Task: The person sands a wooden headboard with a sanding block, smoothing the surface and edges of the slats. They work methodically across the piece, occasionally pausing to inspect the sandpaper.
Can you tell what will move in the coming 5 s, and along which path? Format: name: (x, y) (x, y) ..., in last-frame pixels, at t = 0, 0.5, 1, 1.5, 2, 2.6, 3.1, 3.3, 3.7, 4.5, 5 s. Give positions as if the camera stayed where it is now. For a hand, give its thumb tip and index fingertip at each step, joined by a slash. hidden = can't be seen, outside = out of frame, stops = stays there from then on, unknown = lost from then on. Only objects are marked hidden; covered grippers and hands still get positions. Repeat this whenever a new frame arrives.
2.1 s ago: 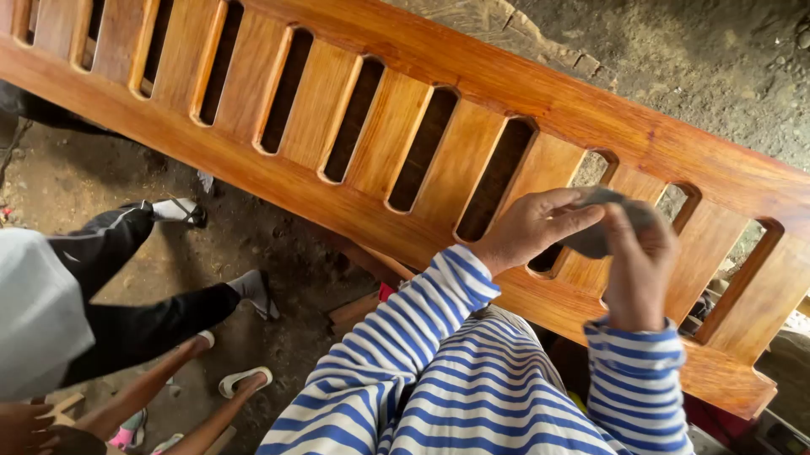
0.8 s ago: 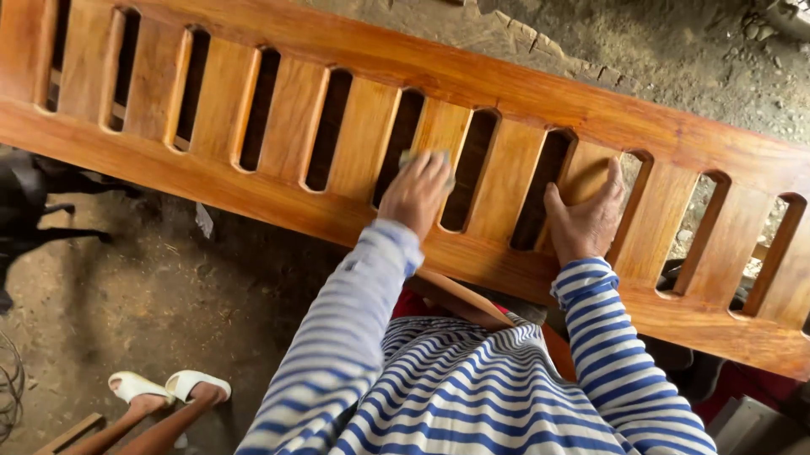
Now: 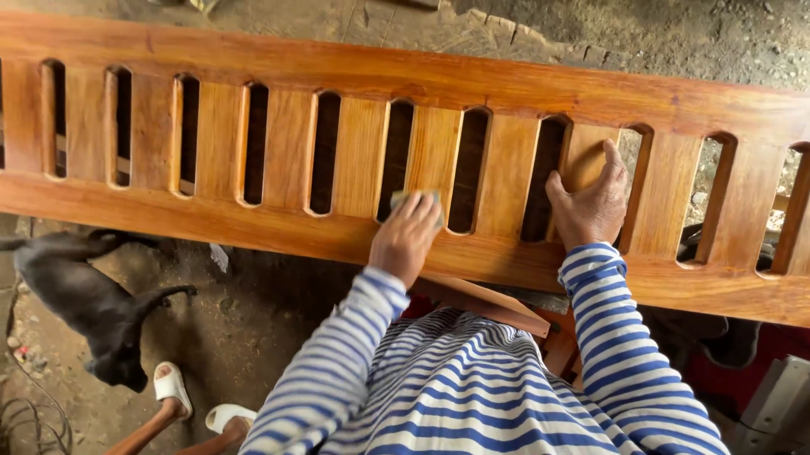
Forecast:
gray folded sandpaper: (416, 205) (433, 144) (463, 166) (460, 125) (462, 126) (459, 121) (461, 120) (461, 123) (463, 124) (414, 165) (442, 241)
left hand: (440, 230)/(438, 209) (455, 160)/(459, 138) (470, 155)/(462, 152) (483, 114)/(467, 109) (479, 122)/(476, 111) (475, 112)/(458, 106) (476, 112)/(459, 106) (472, 111)/(456, 110) (480, 114)/(471, 103) (397, 156)/(395, 162) (423, 233)/(427, 235)
right hand: (554, 178)/(607, 142) (554, 181)/(608, 145) (552, 177)/(608, 142) (556, 174)/(609, 143) (559, 173)/(610, 143) (556, 174)/(610, 143) (555, 177)/(609, 143) (556, 177)/(611, 144) (556, 178)/(610, 145) (561, 176)/(610, 144) (554, 189)/(586, 164)

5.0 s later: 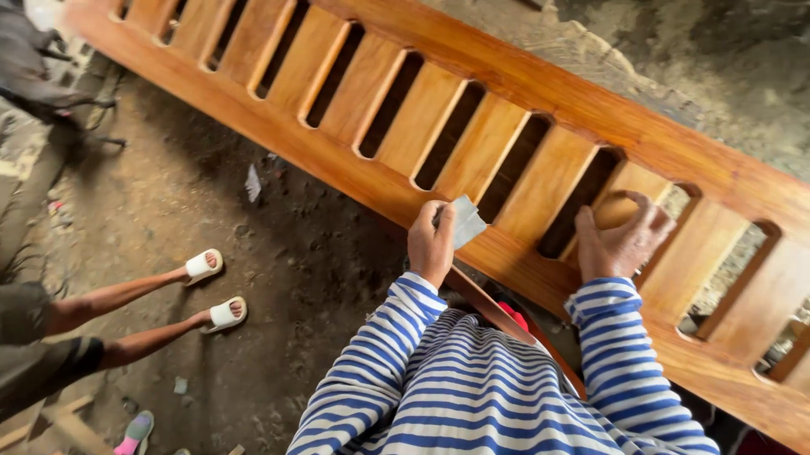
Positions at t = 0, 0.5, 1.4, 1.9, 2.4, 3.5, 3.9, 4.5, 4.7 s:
gray folded sandpaper: (463, 221) (541, 229) (630, 155) (635, 158) (636, 158) (556, 183) (536, 211) (533, 208) (557, 160)
left hand: (449, 206)/(451, 212) (528, 218)/(525, 223) (467, 143)/(451, 121) (460, 146)/(449, 122) (463, 148)/(453, 127) (465, 149)/(454, 130) (463, 150)/(453, 132) (467, 151)/(455, 131) (470, 152)/(456, 129)
right hand: (587, 211)/(626, 196) (542, 220)/(551, 204) (613, 146)/(632, 147) (619, 147)/(650, 156) (619, 147)/(650, 158) (553, 168)/(572, 179) (540, 193)/(550, 209) (540, 192)/(548, 213) (570, 143)/(578, 167)

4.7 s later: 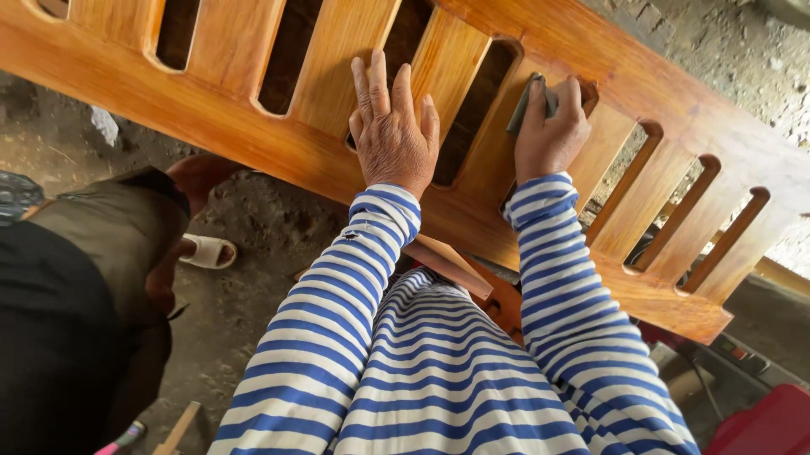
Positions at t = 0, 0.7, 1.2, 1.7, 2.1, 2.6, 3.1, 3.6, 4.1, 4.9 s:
gray folded sandpaper: (526, 104) (498, 147) (526, 94) (520, 92) (483, 179) (483, 187) (492, 193) (524, 133) (501, 201) (497, 212)
left hand: (426, 100)/(404, 67) (434, 107)/(420, 65) (454, 122)/(458, 76) (458, 112)/(454, 71) (452, 113)/(453, 70) (454, 114)/(454, 70) (453, 114)/(453, 76) (454, 114)/(455, 74) (487, 196)/(485, 162) (487, 202)/(497, 176)
right hand: (542, 81)/(552, 114) (508, 127)/(514, 153) (538, 72)/(547, 102) (531, 70)/(539, 97) (488, 164)/(497, 185) (489, 173)/(494, 192) (503, 178)/(505, 198) (534, 111)/(542, 140) (521, 182)/(506, 185) (495, 203)/(493, 207)

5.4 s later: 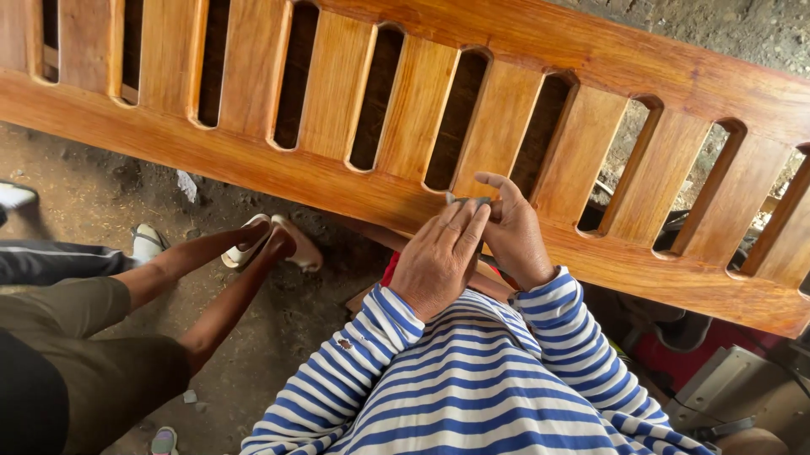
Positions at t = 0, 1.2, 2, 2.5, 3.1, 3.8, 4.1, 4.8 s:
gray folded sandpaper: (471, 203) (419, 166) (425, 144) (412, 176) (407, 171) (426, 166) (436, 91) (426, 157)
left hand: (480, 244)/(490, 206) (428, 191)/(434, 154) (425, 169)/(437, 142) (402, 200)/(425, 177) (400, 197)/(419, 169) (424, 184)/(439, 161) (440, 118)/(448, 91) (427, 181)/(438, 157)
right hand: (467, 218)/(477, 178) (546, 155)/(569, 121) (552, 147)/(623, 128) (555, 143)/(628, 126) (552, 142)/(626, 124) stops

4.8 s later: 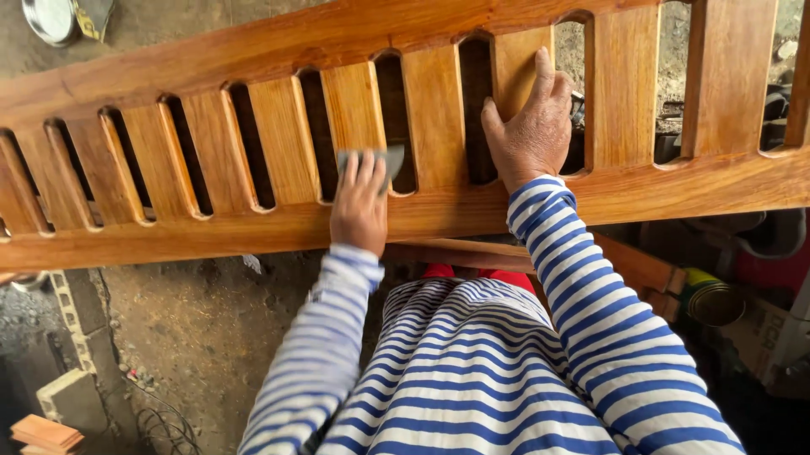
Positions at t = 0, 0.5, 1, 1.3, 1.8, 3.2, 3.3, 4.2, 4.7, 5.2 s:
gray folded sandpaper: (371, 166) (360, 100) (351, 102) (356, 161) (353, 92) (373, 100) (378, 155) (369, 165) (380, 189) (247, 191)
left hand: (382, 186)/(381, 161) (371, 121)/(368, 95) (359, 124)/(351, 96) (363, 184)/(357, 155) (365, 117)/(353, 93) (381, 118)/(382, 98) (378, 174)/(388, 153) (373, 186)/(377, 164) (388, 211)/(390, 187) (261, 211)/(254, 192)
right hand: (489, 101)/(542, 52) (489, 101)/(545, 51) (488, 100)/(543, 50) (488, 101)/(542, 51) (489, 102)/(539, 53) (489, 110)/(535, 60) (489, 116)/(533, 67) (491, 135)/(536, 90) (489, 131)/(535, 89) (502, 173)/(539, 142)

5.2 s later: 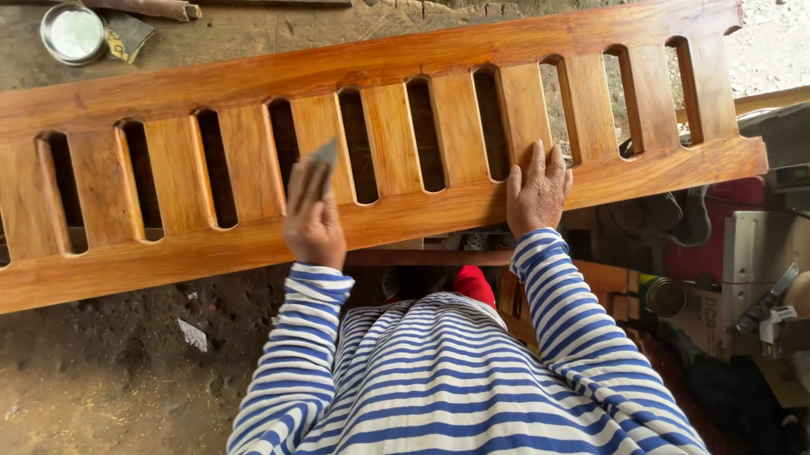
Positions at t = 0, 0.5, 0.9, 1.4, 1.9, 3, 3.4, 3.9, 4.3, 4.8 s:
gray folded sandpaper: (319, 166) (252, 179) (262, 175) (265, 172) (397, 221) (542, 213) (538, 178) (530, 174) (527, 140) (532, 154)
left hand: (327, 187)/(327, 165) (267, 190)/(262, 171) (278, 188)/(276, 170) (281, 187)/(278, 170) (390, 232)/(392, 230) (465, 204)/(464, 203) (370, 166)/(361, 154) stops
right hand: (513, 168)/(539, 142) (524, 167)/(540, 141) (516, 163)/(537, 141) (518, 158)/(534, 140) (487, 248)/(499, 224) (520, 205)/(528, 199) (516, 168)/(531, 168) (512, 163)/(522, 163) (507, 131)/(514, 128) (513, 148)/(522, 141)

